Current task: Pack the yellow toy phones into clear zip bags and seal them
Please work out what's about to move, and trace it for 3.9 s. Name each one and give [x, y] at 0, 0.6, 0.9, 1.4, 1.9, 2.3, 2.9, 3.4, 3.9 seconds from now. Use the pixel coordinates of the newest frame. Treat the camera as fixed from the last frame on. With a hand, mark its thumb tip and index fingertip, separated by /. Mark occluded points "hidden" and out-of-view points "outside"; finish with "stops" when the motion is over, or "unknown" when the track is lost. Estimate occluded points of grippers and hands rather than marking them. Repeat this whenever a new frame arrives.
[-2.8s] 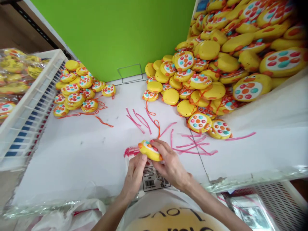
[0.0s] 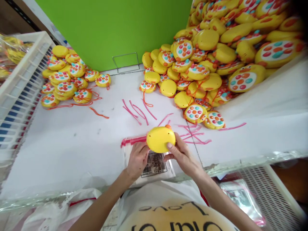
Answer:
yellow duck toy phone: [161, 139] [153, 148] [151, 148] [151, 166] [151, 169] [151, 169] [152, 164] stops
left hand: [147, 150]/[152, 150] [129, 151]/[130, 147] [139, 145]/[140, 147] [139, 149]/[141, 152] [141, 151]/[145, 149] [141, 154]/[145, 152] [135, 151]/[137, 153] stops
right hand: [167, 143]/[164, 136] [159, 152]/[158, 142] [156, 147]/[155, 141] [149, 157]/[152, 157] [142, 149]/[141, 151] [143, 147]/[144, 151] [205, 131]/[204, 128] [198, 128]/[200, 119] [158, 146]/[158, 146]

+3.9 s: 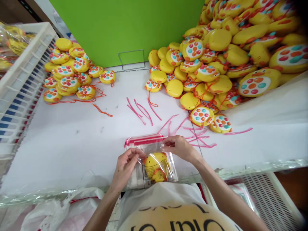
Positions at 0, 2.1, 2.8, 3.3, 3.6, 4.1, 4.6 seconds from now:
yellow duck toy phone: [158, 76] [158, 71] [159, 135] [169, 140] [161, 154] [156, 158] [153, 165]
left hand: [139, 153]/[142, 154] [158, 70]/[153, 72] [153, 143]/[150, 130] [136, 154]/[141, 154] [162, 148]/[169, 150] [157, 145]/[156, 144] [161, 150]/[159, 148]
right hand: [163, 148]/[163, 147] [169, 155]/[166, 156] [162, 143]/[163, 131] [172, 144]/[171, 134] [163, 158]/[159, 147] [167, 164]/[159, 158] [166, 168]/[156, 163]

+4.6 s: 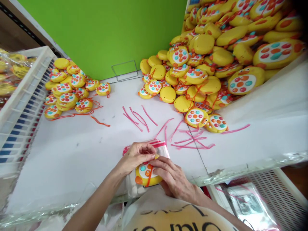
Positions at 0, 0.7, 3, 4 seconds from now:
yellow duck toy phone: [148, 173] [162, 143] [150, 181] [149, 179]
clear zip bag with pink strip: [147, 171] [147, 171] [148, 175] [145, 177]
left hand: [156, 157]/[155, 156] [154, 162]/[155, 154] [136, 158]/[138, 161] [137, 163]/[142, 164]
right hand: [163, 175]/[152, 171] [167, 149]/[168, 138] [146, 169]/[153, 171] [140, 156]/[140, 160]

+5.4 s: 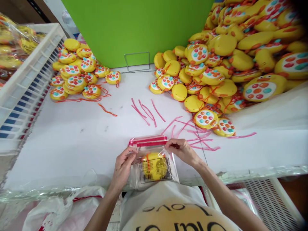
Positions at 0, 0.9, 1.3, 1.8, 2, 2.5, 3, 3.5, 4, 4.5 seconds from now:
yellow duck toy phone: [179, 92] [179, 92] [180, 91] [172, 102] [163, 114] [165, 147] [163, 160] [166, 165] [180, 147] [165, 166]
left hand: [136, 153]/[136, 154] [117, 99]/[115, 99] [178, 90]/[175, 94] [168, 104]/[164, 107] [162, 119]/[160, 120] [155, 153]/[152, 138] [156, 163]/[162, 155] [154, 154]/[160, 150] [143, 159]/[146, 161] [174, 153]/[168, 156]
right hand: [170, 148]/[167, 151] [187, 160]/[184, 163] [188, 158]/[185, 161] [189, 157]/[187, 161] [181, 144]/[179, 141] [170, 156]/[169, 142] [165, 165]/[163, 153] [172, 173]/[168, 157] [187, 148]/[183, 142] [173, 172]/[167, 159]

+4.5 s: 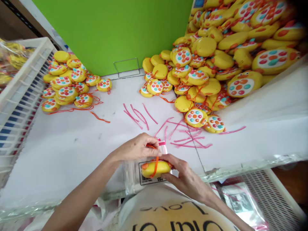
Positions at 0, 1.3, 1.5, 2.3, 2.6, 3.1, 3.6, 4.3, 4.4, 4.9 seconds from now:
yellow duck toy phone: [156, 169] [161, 142] [177, 130] [153, 152] [151, 153] [153, 160] [148, 169] [149, 176] stops
left hand: [163, 155]/[158, 159] [152, 160]/[155, 157] [151, 160]/[154, 156] [133, 159]/[136, 155] [138, 151]/[139, 151] [140, 152]/[141, 155] [137, 153]/[138, 155] [135, 153]/[137, 154] [135, 154]/[138, 154] [138, 158]/[143, 160]
right hand: [164, 174]/[158, 161] [167, 145]/[167, 139] [179, 134]/[180, 128] [160, 156]/[157, 146] [160, 158]/[155, 149] [158, 159]/[155, 156] [151, 165]/[148, 162] [149, 163]/[151, 161] [147, 161]/[148, 159] [138, 156]/[139, 160]

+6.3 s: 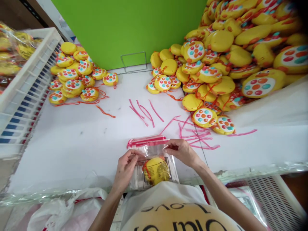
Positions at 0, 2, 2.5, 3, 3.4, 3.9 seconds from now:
yellow duck toy phone: [163, 83] [163, 83] [161, 83] [157, 106] [160, 143] [169, 173]
right hand: [165, 150]/[167, 152] [178, 160]/[178, 164] [182, 159]/[180, 163] [186, 146]/[183, 148] [166, 150]/[165, 136] [171, 176]/[167, 163]

